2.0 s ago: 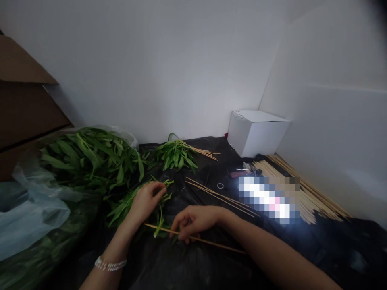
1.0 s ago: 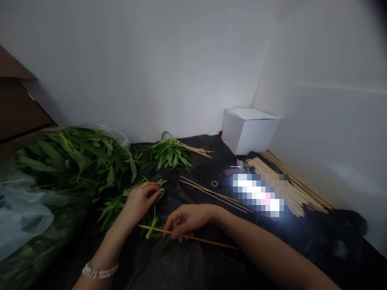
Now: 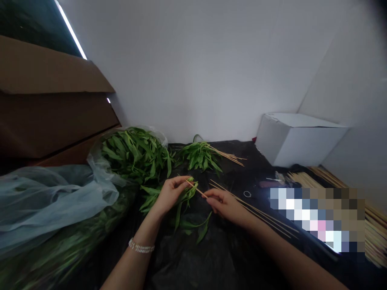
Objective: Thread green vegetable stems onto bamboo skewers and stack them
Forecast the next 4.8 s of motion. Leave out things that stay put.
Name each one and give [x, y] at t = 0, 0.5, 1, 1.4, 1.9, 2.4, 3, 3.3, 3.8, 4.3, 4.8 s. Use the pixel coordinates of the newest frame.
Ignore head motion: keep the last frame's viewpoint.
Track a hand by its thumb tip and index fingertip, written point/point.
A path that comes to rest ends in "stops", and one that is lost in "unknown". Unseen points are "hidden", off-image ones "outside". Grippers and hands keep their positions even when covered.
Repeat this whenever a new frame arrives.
left hand: [191, 182]/[192, 178] [188, 179]/[188, 176] [187, 178]/[189, 177] [187, 178]/[188, 178] [188, 178]/[188, 178] [188, 179]/[188, 178] [189, 180]/[186, 179] [189, 180]/[187, 179] [190, 181]/[189, 179] [191, 182]/[192, 180] [197, 185]/[196, 184]

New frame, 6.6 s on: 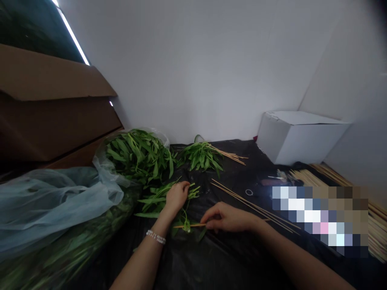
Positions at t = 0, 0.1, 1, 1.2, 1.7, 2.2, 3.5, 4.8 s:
bamboo skewer with greens: [203, 225] [202, 225] [210, 186] [210, 187] [209, 189] [208, 189] [209, 190] [215, 178]
leafy green stem: [178, 233] [178, 233] [185, 195] [185, 195] hidden hidden hidden hidden
leafy green stem: [166, 197] [166, 197] [165, 192] [165, 192] [166, 193] [167, 195] [164, 195] [177, 176]
left hand: [189, 187]/[191, 185] [188, 188]/[190, 187] [188, 177]/[189, 173] [188, 177]/[190, 173] [190, 178]/[191, 174] [194, 179]/[193, 175] [187, 179]/[187, 179] [191, 190]/[198, 186]
right hand: [207, 228]/[201, 229] [207, 228]/[200, 228] [215, 192]/[208, 189] [214, 192]/[207, 190] [213, 195]/[206, 193] [214, 194]/[207, 192] [213, 194]/[206, 194] [220, 184]/[215, 183]

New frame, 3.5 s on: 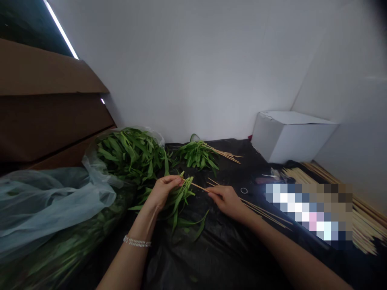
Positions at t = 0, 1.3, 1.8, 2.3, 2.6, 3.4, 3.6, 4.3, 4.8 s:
bamboo skewer with greens: [204, 189] [210, 177] [211, 177] [204, 185] [205, 186] [204, 186] [204, 186] [203, 188] [204, 181]
leafy green stem: [159, 195] [172, 176] [176, 174] hidden hidden hidden hidden hidden hidden
leafy green stem: hidden [166, 193] [153, 172] [160, 180] [162, 183] [161, 184] [162, 183] [165, 187] [159, 175]
left hand: [182, 179]/[182, 179] [187, 190]/[194, 186] [166, 169]/[164, 167] [178, 173]/[177, 170] [181, 174]/[179, 169] [180, 174]/[179, 171] [180, 174]/[179, 172] [183, 177]/[182, 175] [177, 174]/[176, 171]
right hand: [209, 194]/[202, 193] [216, 183]/[211, 182] [216, 183]/[211, 183] [211, 191]/[205, 188] [211, 190]/[205, 188] [210, 192]/[203, 189] [210, 192]/[203, 189] [210, 192]/[203, 191] [213, 188]/[207, 182]

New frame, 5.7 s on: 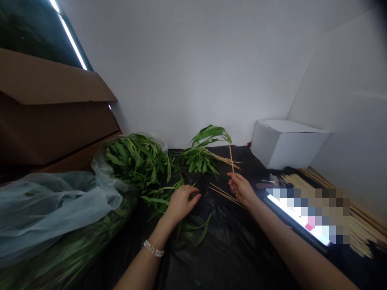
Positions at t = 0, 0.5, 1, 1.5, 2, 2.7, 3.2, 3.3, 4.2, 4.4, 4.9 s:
bamboo skewer with greens: [232, 164] [228, 164] [223, 159] [218, 156] [222, 158] stops
bamboo skewer: hidden hidden hidden hidden hidden [249, 206] [211, 192] [212, 191] [209, 191] stops
leafy green stem: hidden hidden hidden hidden [170, 191] [172, 194] [173, 196] [173, 195] [180, 195] stops
left hand: [199, 195]/[199, 192] [201, 205]/[199, 205] [201, 206]/[199, 205] [201, 206]/[199, 204] [196, 198]/[197, 197] [190, 187]/[191, 188] [191, 196]/[191, 197] [190, 189]/[190, 190] [199, 187]/[198, 183] stops
right hand: [230, 172]/[228, 175] [231, 170]/[230, 173] [228, 158]/[227, 159] [223, 156]/[221, 152] [222, 189]/[223, 192] [226, 195]/[226, 196] [215, 194]/[214, 196] [214, 194]/[212, 195] [213, 195]/[209, 190] stops

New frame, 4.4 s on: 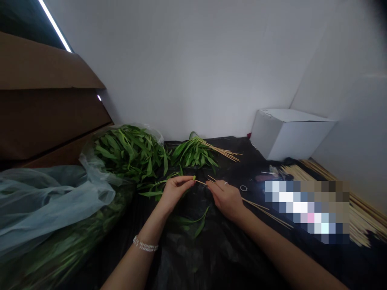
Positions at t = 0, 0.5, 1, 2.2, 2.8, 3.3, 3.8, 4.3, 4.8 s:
bamboo skewer: [206, 184] [206, 184] [205, 186] [206, 186] [228, 168] [216, 175] [207, 185] stops
leafy green stem: [175, 189] [176, 190] [178, 193] [185, 197] [204, 174] [195, 183] [192, 200] stops
leafy green stem: hidden hidden hidden hidden hidden [158, 186] [161, 186] [169, 190] [170, 190]
left hand: [196, 182]/[195, 178] [196, 181]/[195, 179] [197, 184]/[196, 182] [199, 184]/[197, 180] [193, 194]/[190, 194] [178, 177]/[179, 177] [180, 172]/[179, 170] [190, 177]/[190, 174] [192, 178]/[191, 175]
right hand: [211, 188]/[206, 183] [211, 188]/[206, 183] [210, 190]/[205, 185] [209, 188]/[206, 187] [232, 175]/[226, 169] [221, 182]/[215, 177] [214, 189]/[207, 186] stops

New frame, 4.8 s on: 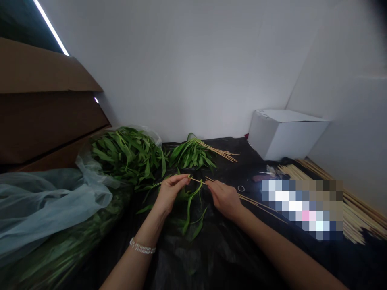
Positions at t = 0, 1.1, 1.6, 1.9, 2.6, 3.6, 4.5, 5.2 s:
leafy green stem: [190, 200] [191, 203] [191, 204] [190, 206] [193, 210] [192, 206] stops
leafy green stem: [167, 192] [166, 193] [166, 194] [167, 196] [182, 205] [183, 205] [184, 202] [185, 201]
left hand: [189, 180]/[188, 176] [189, 181]/[187, 178] [189, 183]/[187, 181] [192, 186]/[190, 185] [188, 187]/[189, 185] [187, 181]/[186, 178] stops
right hand: [211, 188]/[205, 184] [210, 189]/[204, 185] [210, 191]/[203, 186] [209, 192]/[202, 187] [208, 193]/[204, 193] [209, 191]/[204, 190] stops

